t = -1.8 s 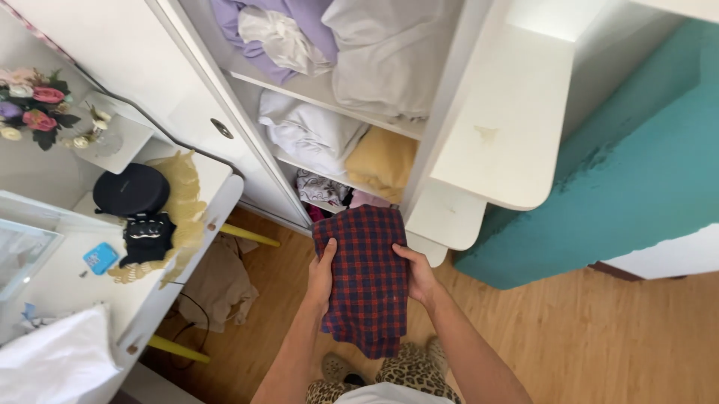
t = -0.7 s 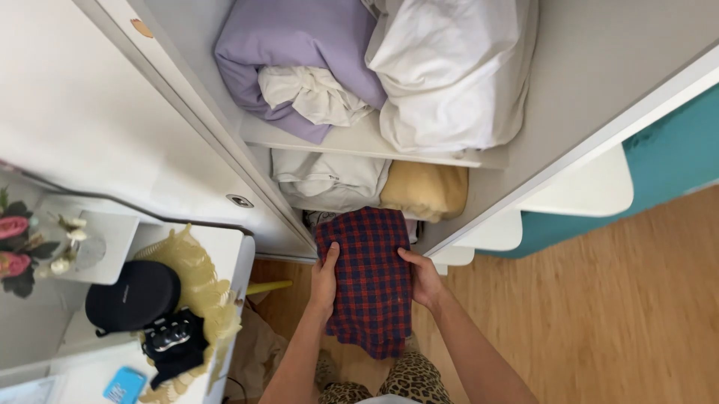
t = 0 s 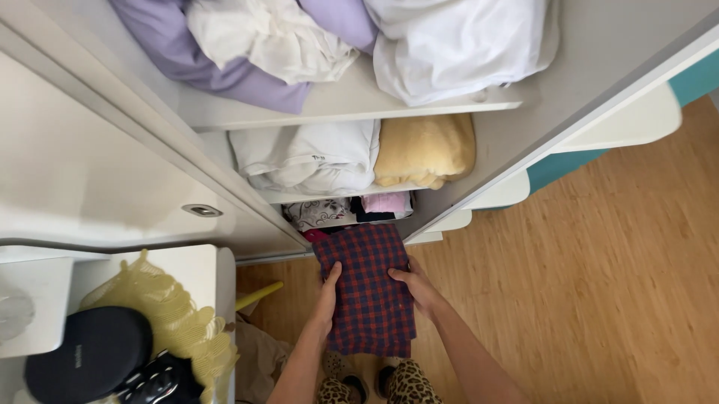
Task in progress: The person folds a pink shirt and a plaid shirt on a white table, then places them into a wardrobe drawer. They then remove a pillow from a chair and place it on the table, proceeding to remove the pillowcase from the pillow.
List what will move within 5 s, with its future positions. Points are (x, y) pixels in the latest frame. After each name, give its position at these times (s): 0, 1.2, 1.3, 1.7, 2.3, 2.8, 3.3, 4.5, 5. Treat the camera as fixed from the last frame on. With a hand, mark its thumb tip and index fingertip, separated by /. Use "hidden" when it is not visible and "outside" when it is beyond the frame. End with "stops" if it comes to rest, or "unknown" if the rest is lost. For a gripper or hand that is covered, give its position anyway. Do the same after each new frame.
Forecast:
folded red and navy plaid shirt: (367, 287) (386, 185) (386, 174) (391, 154) (387, 161) (375, 165) (371, 261) stops
left hand: (338, 260)/(326, 262) (362, 155)/(346, 145) (358, 141)/(356, 136) (372, 125)/(371, 121) (384, 134)/(377, 123) (356, 156)/(355, 139) (354, 227)/(352, 211) (399, 307)/(403, 280) (573, 311)/(579, 287)
right hand: (389, 270)/(400, 255) (407, 164)/(419, 152) (409, 147)/(416, 138) (410, 121)/(417, 115) (392, 130)/(401, 120) (377, 139)/(383, 125) (369, 226)/(365, 214) (440, 304)/(436, 287) (594, 316)/(588, 297)

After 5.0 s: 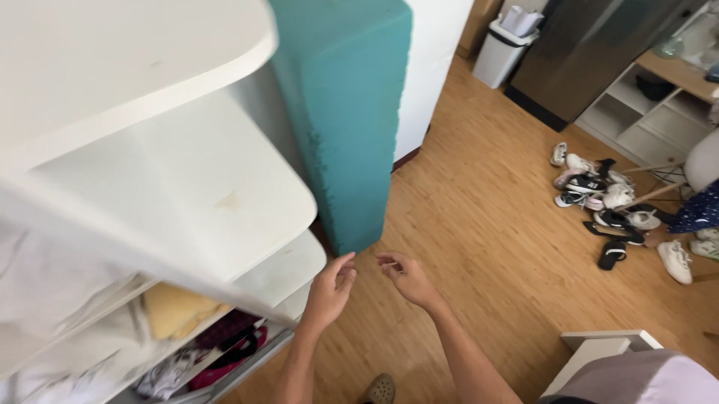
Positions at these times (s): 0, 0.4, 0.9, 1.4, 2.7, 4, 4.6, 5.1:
left hand: (353, 273)/(352, 254) (430, 225)/(429, 209) (473, 164)/(474, 150) (603, 138)/(605, 126) outside outside outside outside
right hand: (384, 266)/(379, 256) (457, 225)/(451, 215) (491, 178)/(488, 170) (610, 160)/(608, 152) outside outside outside outside

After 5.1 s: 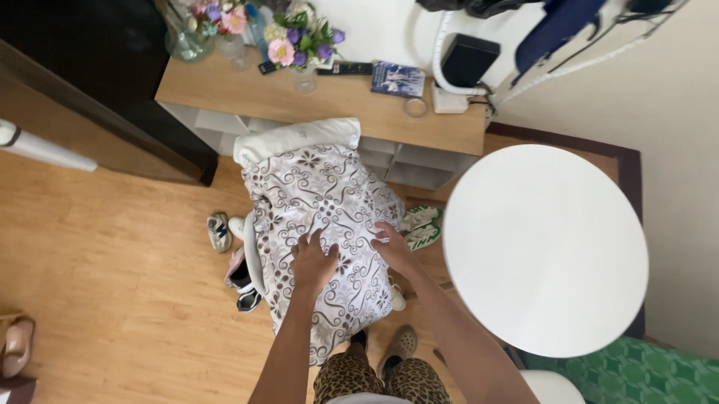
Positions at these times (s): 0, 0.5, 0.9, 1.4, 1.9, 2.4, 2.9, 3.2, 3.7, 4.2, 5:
white pillow: (318, 224) (324, 214) (325, 221) (394, 218) (534, 270) (561, 267) (559, 262) (556, 260) (495, 264) (478, 266) (473, 259)
white pillowcase with brown swirls: (324, 236) (330, 231) (330, 237) (404, 245) (547, 300) (586, 296) (591, 292) (593, 297) (595, 323) (586, 326) (584, 322)
left hand: (336, 249)/(319, 229) (310, 240)/(277, 222) (304, 232)/(295, 218) (375, 226)/(371, 209) (545, 316)/(533, 297) (596, 358)/(590, 334) (555, 285)/(543, 241) (541, 275)/(519, 239) (530, 338)/(525, 330) (516, 335)/(515, 325) (490, 312)/(506, 312)
right hand: (372, 242)/(376, 224) (363, 232)/(375, 226) (377, 235)/(379, 235) (470, 218)/(470, 216) (638, 293)/(634, 292) (683, 294)/(682, 291) (650, 294)/(660, 281) (582, 309)/(588, 292) (539, 323)/(544, 303) (488, 346)/(531, 338) (527, 364)/(539, 342)

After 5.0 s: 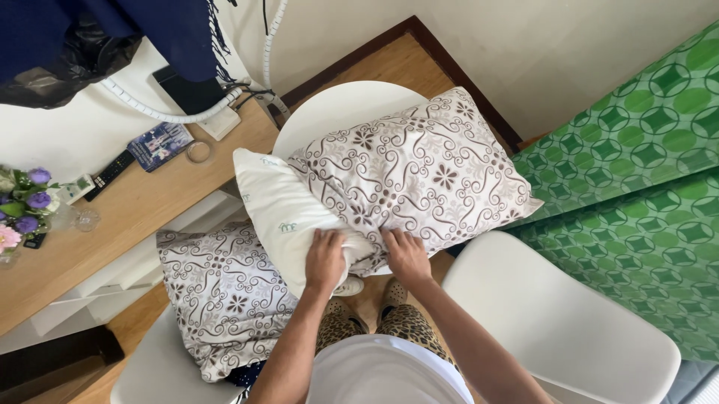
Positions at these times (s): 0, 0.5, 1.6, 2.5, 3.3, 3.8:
white pillow: (309, 213) (303, 213) (289, 205) (301, 182) (311, 192) (311, 175)
white pillowcase with brown swirls: (416, 180) (409, 179) (409, 164) (418, 147) (430, 148) (424, 156)
left hand: (339, 242)/(347, 232) (336, 241)/(338, 227) (326, 204)/(307, 177) (291, 173)/(293, 170) (309, 152)/(312, 147) (287, 149)/(295, 142)
right hand: (395, 249)/(386, 228) (385, 248)/(365, 215) (331, 189)/(318, 179) (357, 134)/(350, 126) (323, 135)/(309, 133) (368, 109)/(360, 108)

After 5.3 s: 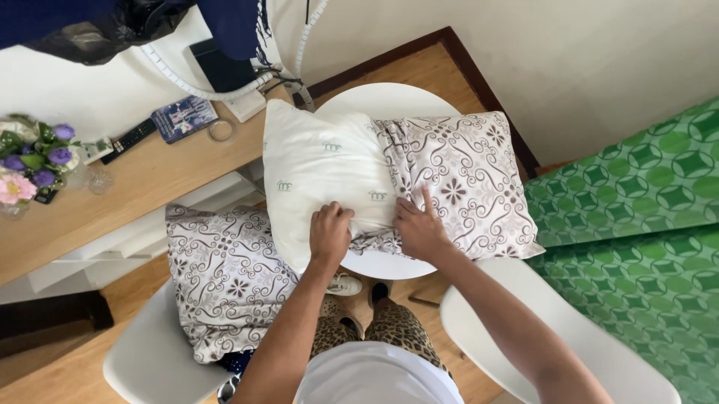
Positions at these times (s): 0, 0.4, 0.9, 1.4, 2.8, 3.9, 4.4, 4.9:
white pillow: (331, 182) (321, 181) (323, 177) (323, 171) (323, 185) (316, 193) (317, 203) (315, 204)
white pillowcase with brown swirls: (458, 189) (449, 184) (447, 182) (446, 183) (444, 194) (443, 197) (439, 204) (436, 204)
left hand: (343, 225)/(350, 214) (340, 253)/(356, 224) (334, 220)/(346, 211) (348, 227)/(362, 205) (368, 186)/(370, 156) (367, 166)/(362, 141) (353, 173)/(358, 176) (353, 175)/(361, 158)
right hand: (410, 236)/(401, 224) (376, 263)/(356, 247) (388, 256)/(375, 248) (391, 233)/(376, 231) (389, 172)/(378, 157) (385, 152)/(368, 140) (393, 150)/(386, 144) (397, 150)/(386, 135)

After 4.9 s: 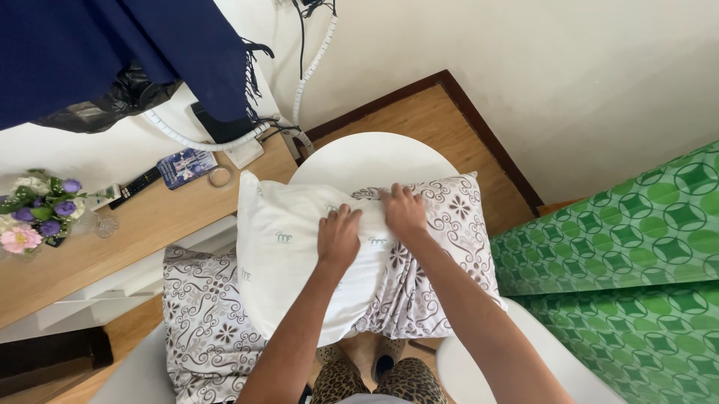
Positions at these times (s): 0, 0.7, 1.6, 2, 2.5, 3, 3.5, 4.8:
white pillow: (311, 258) (321, 244) (320, 240) (321, 235) (323, 234) (319, 237) (310, 248) (296, 231)
white pillowcase with brown swirls: (430, 258) (440, 244) (440, 251) (440, 250) (441, 248) (437, 248) (459, 250) (430, 273)
left hand: (349, 230)/(357, 214) (359, 270)/(369, 263) (348, 314)/(365, 281) (345, 279)/(357, 274) (337, 267)/(342, 252) (330, 311)/(351, 275) (357, 286)/(357, 249) (364, 244)/(357, 229)
right hand: (391, 205)/(382, 190) (410, 285)/(403, 281) (374, 324)/(358, 298) (383, 301)/(366, 294) (412, 298)/(395, 289) (404, 321)/(389, 289) (420, 272)/(398, 254) (385, 239)/(369, 218)

